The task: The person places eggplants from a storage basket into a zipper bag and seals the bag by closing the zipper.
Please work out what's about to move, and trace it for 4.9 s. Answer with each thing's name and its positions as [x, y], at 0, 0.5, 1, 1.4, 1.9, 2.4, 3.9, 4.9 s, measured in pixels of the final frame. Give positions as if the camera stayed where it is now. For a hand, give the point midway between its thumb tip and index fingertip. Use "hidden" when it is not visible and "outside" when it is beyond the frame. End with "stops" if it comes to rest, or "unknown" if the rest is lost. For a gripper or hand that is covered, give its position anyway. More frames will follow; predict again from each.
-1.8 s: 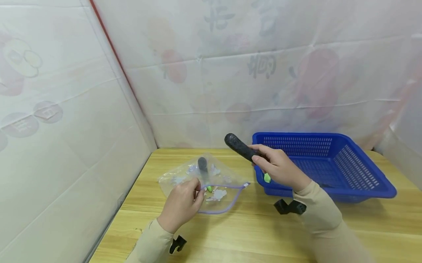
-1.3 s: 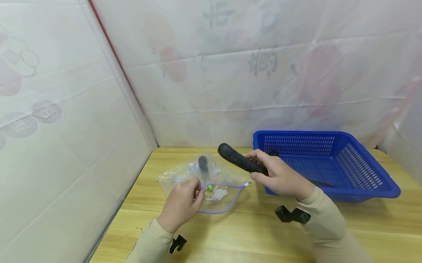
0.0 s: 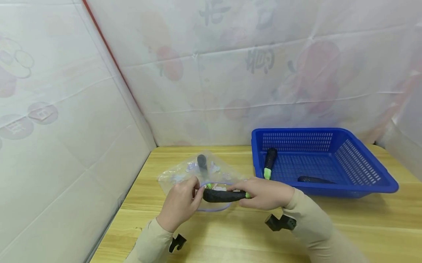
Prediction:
dark eggplant with green stem: [227, 196] [213, 197] [205, 199] [200, 195] hidden hidden [198, 172] [198, 173]
left hand: [207, 192] [207, 192] [209, 194] [210, 196] [211, 199] [213, 200] unknown
right hand: [237, 198] [223, 201] [217, 205] [216, 202] unknown

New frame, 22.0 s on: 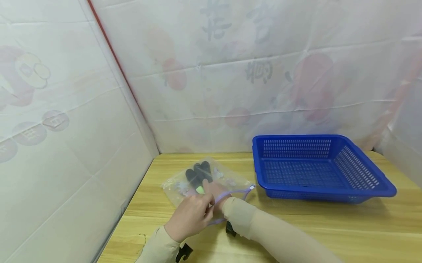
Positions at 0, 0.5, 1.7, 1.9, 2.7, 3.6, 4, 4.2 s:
right hand: [209, 196] [210, 193] [214, 199] [216, 203] [232, 213] [253, 186] [274, 161] unknown

